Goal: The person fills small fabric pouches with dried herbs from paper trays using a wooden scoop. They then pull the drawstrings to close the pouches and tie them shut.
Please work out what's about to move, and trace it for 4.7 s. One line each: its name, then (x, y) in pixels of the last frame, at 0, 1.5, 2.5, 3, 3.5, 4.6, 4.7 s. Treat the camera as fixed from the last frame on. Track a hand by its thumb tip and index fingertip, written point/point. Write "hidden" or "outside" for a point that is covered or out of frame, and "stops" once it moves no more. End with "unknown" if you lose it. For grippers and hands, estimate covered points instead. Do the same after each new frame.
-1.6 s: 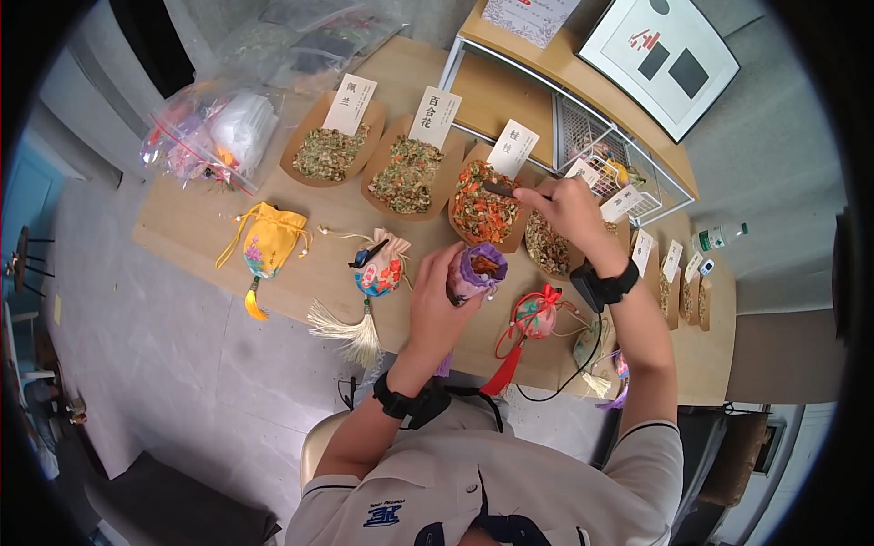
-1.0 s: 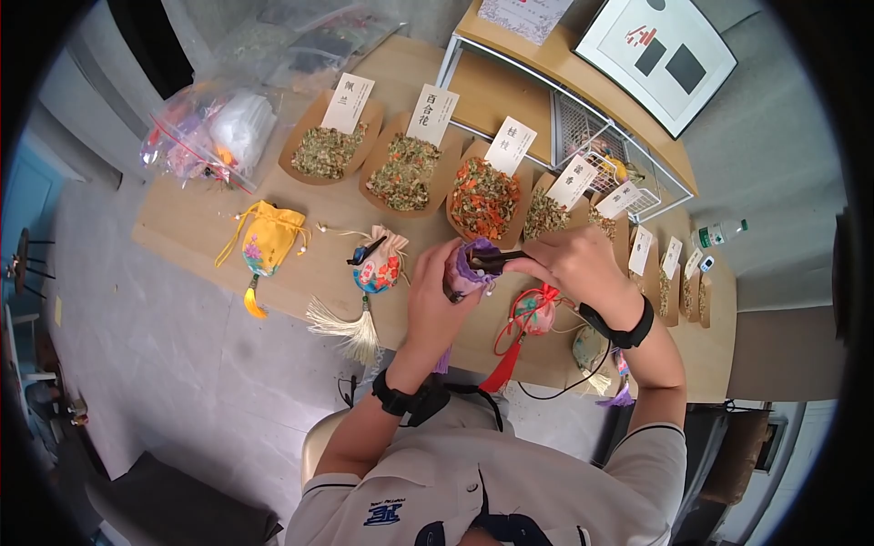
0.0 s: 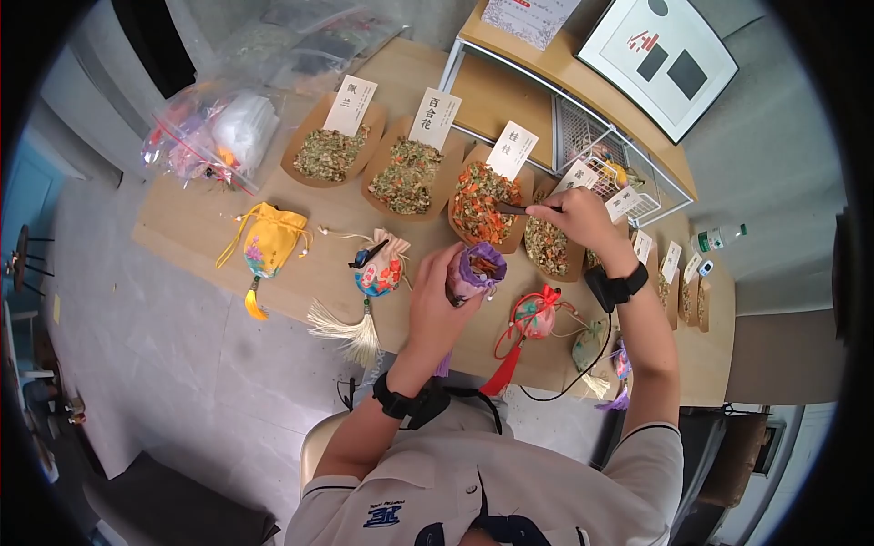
dark wooden tongs: (527, 210) (529, 238) (522, 254) (541, 204) (544, 196) (527, 197) (528, 199)
right hand: (532, 214)/(545, 212) (537, 241)/(552, 238) (527, 270)/(562, 254) (547, 210)/(561, 208) (547, 208)/(569, 197) (529, 204)/(555, 205) (533, 205)/(556, 207)

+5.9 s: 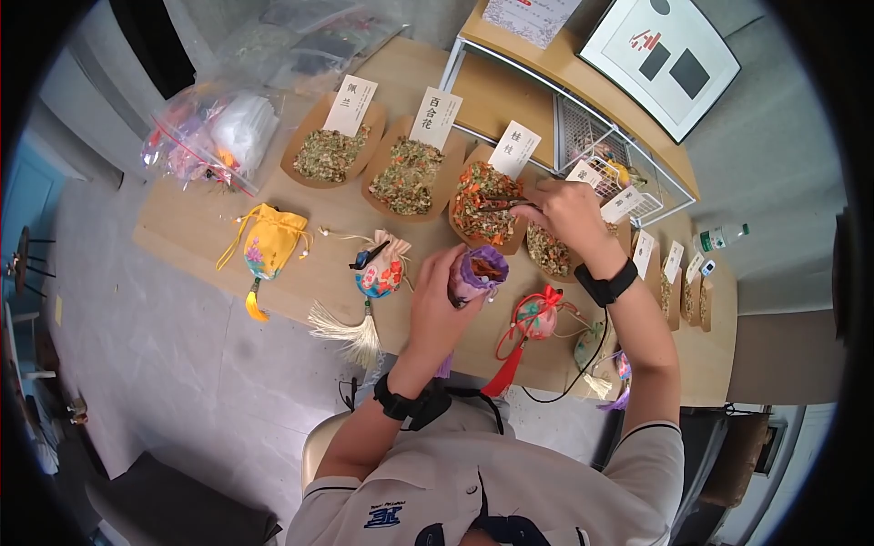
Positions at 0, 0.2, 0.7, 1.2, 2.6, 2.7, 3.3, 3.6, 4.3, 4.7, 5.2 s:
dark wooden tongs: (513, 205) (511, 201) (505, 202) (519, 236) (526, 225) (529, 228) (523, 225) (525, 217) (524, 231) (518, 233) (521, 226)
right hand: (515, 215)/(534, 201) (512, 210)/(532, 201) (504, 208)/(528, 207) (528, 245)/(542, 234) (528, 234)/(543, 226) (532, 238)/(547, 227) (529, 237)/(543, 221) (528, 228)/(543, 216) (528, 240)/(542, 229) (519, 243)/(535, 232) (522, 230)/(534, 226)

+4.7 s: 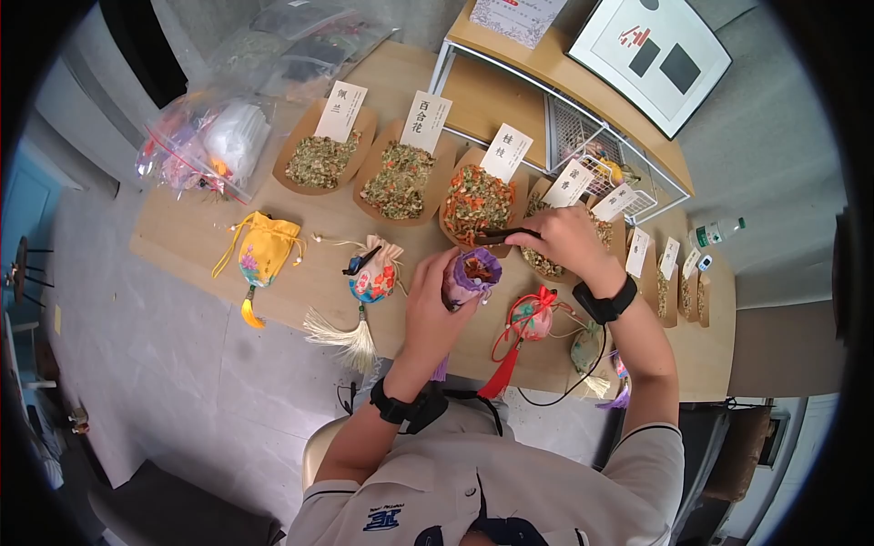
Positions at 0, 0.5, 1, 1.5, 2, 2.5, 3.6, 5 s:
dark wooden tongs: (511, 235) (513, 227) (515, 259) (527, 220) (515, 231) (508, 236) (500, 263) (499, 216)
right hand: (512, 244)/(528, 232) (515, 231)/(527, 227) (523, 271)/(544, 258) (529, 225)/(545, 220) (517, 237)/(533, 229) (507, 245)/(532, 241) (502, 273)/(530, 263) (498, 227)/(526, 219)

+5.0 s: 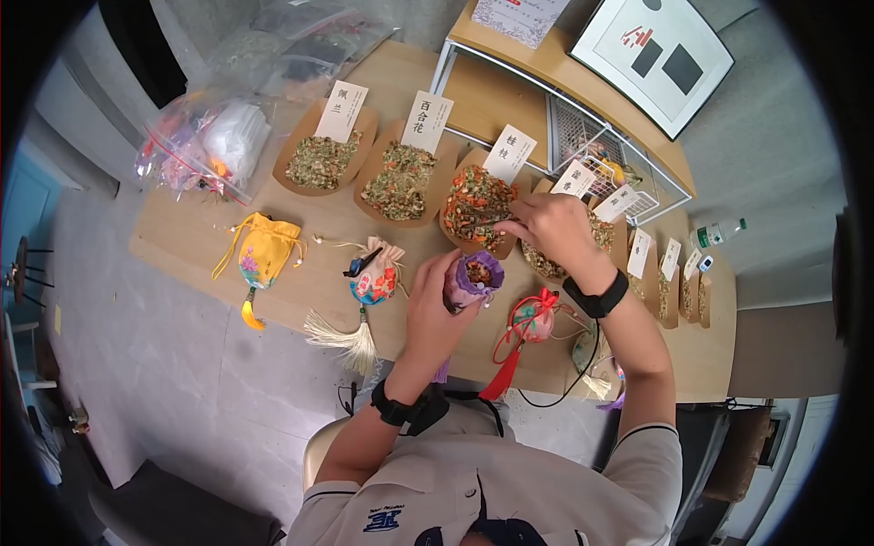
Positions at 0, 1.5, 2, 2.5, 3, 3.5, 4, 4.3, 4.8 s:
dark wooden tongs: (501, 217) (516, 250) (515, 261) (530, 224) (516, 226) (510, 229) (506, 202) stops
right hand: (499, 229)/(528, 221) (522, 256)/(540, 256) (523, 275)/(543, 262) (533, 234)/(545, 227) (521, 237)/(535, 226) (512, 241)/(530, 227) (513, 213)/(538, 208) (509, 210)/(534, 209) (511, 211)/(538, 219)

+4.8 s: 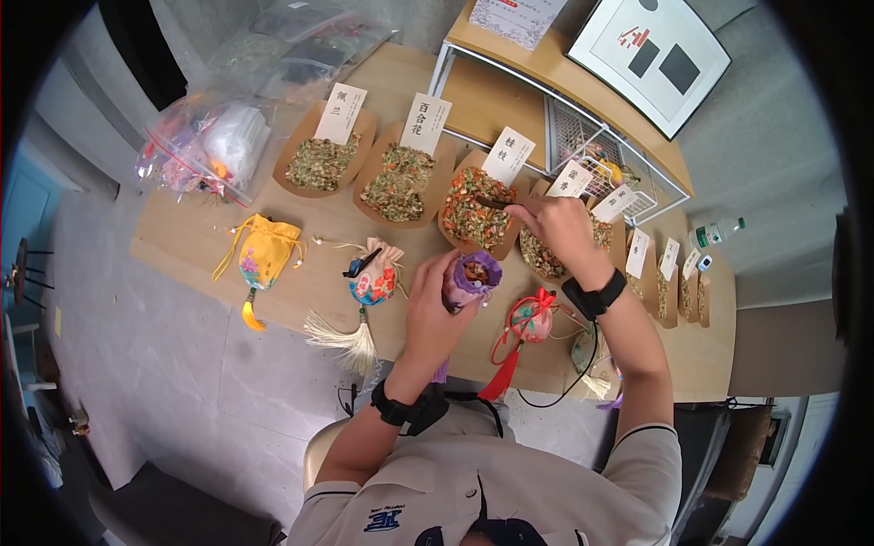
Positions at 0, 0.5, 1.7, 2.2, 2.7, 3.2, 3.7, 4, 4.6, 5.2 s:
purple fabric pouch: (471, 278) (468, 277) (469, 278) (470, 278) (467, 276) (471, 282) (479, 290) (485, 295) (497, 327) (498, 337)
dark wooden tongs: (508, 206) (517, 247) (530, 211) (513, 211) (522, 227) (506, 262) (521, 215) (513, 216) (520, 221) (520, 221)
left hand: (474, 298)/(454, 252) (474, 296)/(452, 251) (475, 298)/(452, 252) (475, 298)/(453, 252) (472, 294)/(449, 249) (477, 300)/(455, 251) (479, 303)/(457, 250) (480, 306)/(457, 249) (479, 335)/(467, 279) (439, 311)/(439, 303)
right hand: (509, 212)/(536, 219) (524, 256)/(552, 252) (534, 221)/(551, 208) (510, 219)/(536, 217) (527, 236)/(537, 229) (509, 280)/(525, 258) (533, 232)/(536, 217) (521, 232)/(526, 210) (491, 332)/(492, 303) (526, 326)/(525, 311)

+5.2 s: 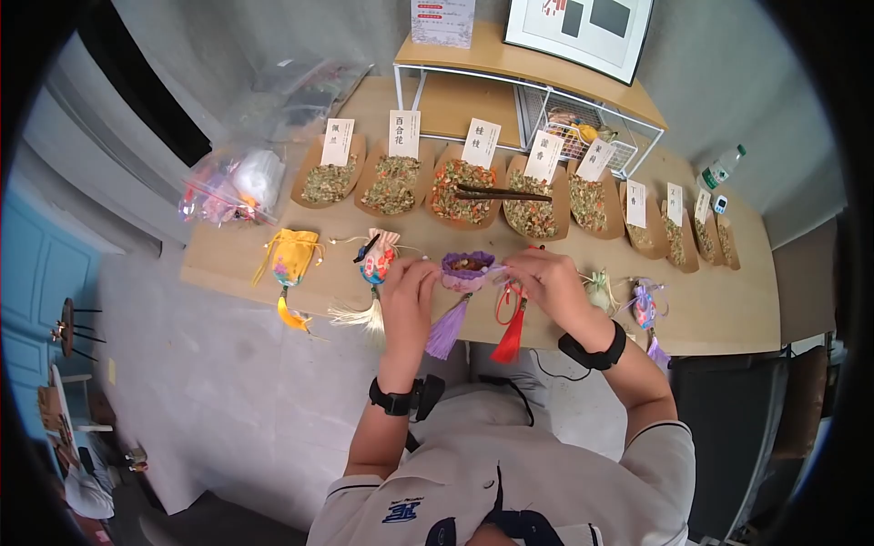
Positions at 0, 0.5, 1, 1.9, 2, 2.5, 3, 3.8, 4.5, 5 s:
purple fabric pouch: (466, 273) (453, 295) (460, 286) (458, 298) (460, 292) (462, 280) (457, 269) stops
yellow fabric pouch: (292, 257) (292, 257) (292, 257) (292, 257) (292, 257) (292, 257) (296, 251) (299, 243) (301, 236) (301, 219)
left hand: (432, 275)/(430, 268) (428, 279)/(430, 271) (422, 281)/(422, 273) (419, 253)/(419, 244) (421, 249)/(421, 240) (362, 251)/(348, 231) (316, 262)/(273, 232) (323, 253)/(283, 224) (319, 248)/(283, 223) (304, 248)/(288, 213)
right hand: (513, 276)/(507, 262) (486, 309)/(483, 296) (502, 294)/(496, 288) (515, 260)/(516, 257) (515, 256)/(514, 253) (524, 257)/(524, 243) (516, 329)/(513, 317) (307, 244)/(310, 232) (323, 232)/(319, 215) (295, 264)/(292, 256)

